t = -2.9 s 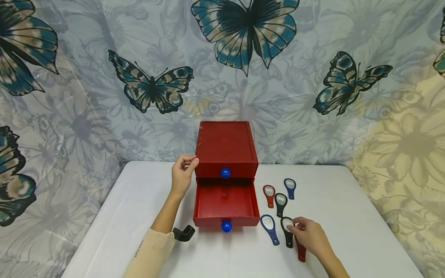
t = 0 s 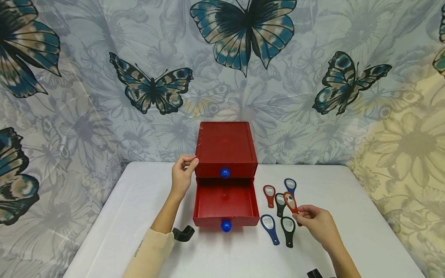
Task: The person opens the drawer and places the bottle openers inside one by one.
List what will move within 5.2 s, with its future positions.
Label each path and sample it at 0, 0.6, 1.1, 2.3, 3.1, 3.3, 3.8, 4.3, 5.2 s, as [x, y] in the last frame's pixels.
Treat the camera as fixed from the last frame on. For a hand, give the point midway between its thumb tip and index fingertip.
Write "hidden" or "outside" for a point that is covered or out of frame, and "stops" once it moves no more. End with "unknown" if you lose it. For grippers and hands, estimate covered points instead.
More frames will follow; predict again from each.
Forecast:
red bottle opener: [293, 207] [262, 190] [233, 191] [210, 207] stops
right hand: [302, 214] [273, 197] [243, 199] [214, 213] [217, 201] [224, 194] [266, 172] [290, 168] [300, 191]

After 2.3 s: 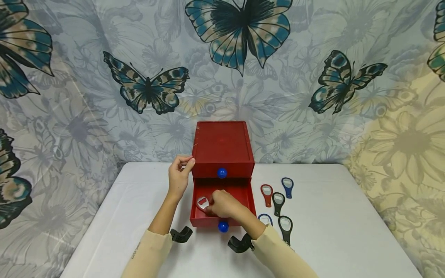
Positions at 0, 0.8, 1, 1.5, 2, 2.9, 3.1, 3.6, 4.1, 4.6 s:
right hand: [211, 213] [214, 201] [221, 194] [263, 171] [287, 167] [297, 190] [298, 191] [297, 192] [296, 192] [298, 186]

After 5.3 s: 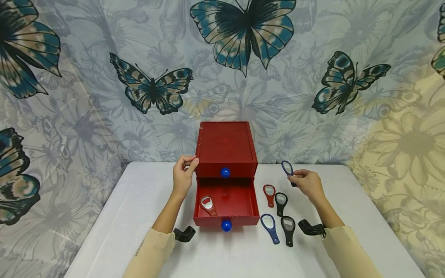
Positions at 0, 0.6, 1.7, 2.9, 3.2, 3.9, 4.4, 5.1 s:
blue bottle opener: [289, 172] [285, 164] [264, 160] [222, 189] [222, 192] [221, 197] stops
right hand: [298, 177] [294, 168] [272, 167] [231, 196] [231, 198] [227, 199] [226, 202] [246, 192]

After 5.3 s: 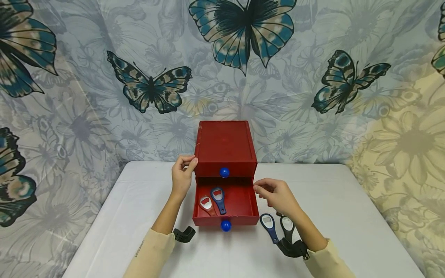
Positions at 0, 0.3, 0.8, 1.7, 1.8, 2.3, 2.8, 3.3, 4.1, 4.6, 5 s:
black bottle opener: [281, 203] [281, 203] [281, 203] [280, 202] [281, 202] [282, 201] [284, 201] [284, 201] [287, 192] [286, 186] [277, 184]
right hand: [260, 190] [275, 189] [285, 195] [287, 209] [288, 209] [294, 210] [294, 211] [294, 206] [296, 197] [295, 191] [288, 189]

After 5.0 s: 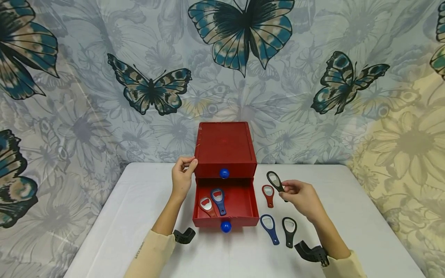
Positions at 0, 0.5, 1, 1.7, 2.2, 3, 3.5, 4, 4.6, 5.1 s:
black bottle opener: [277, 185] [262, 185] [247, 190] [235, 188] [233, 191] [233, 195] [237, 194] stops
right hand: [287, 190] [274, 192] [259, 197] [246, 195] [242, 198] [241, 201] [235, 211] [238, 243] [230, 232] [230, 231]

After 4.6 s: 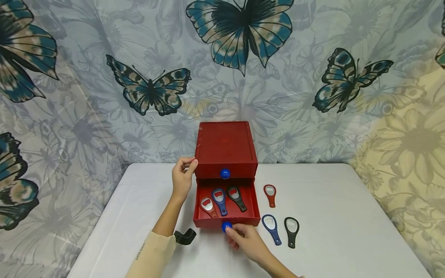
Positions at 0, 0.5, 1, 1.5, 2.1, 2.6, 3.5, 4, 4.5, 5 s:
red middle drawer with blue knob: [227, 208] [226, 209] [226, 203] [226, 196] [225, 185] stops
red bottom drawer with blue knob: hidden hidden hidden hidden [224, 195] [224, 195] [224, 195] [225, 195] [225, 199] [226, 210]
right hand: [231, 233] [230, 231] [230, 222] [230, 210] [229, 193] [230, 192] [232, 201] [231, 204] [231, 211] [231, 231]

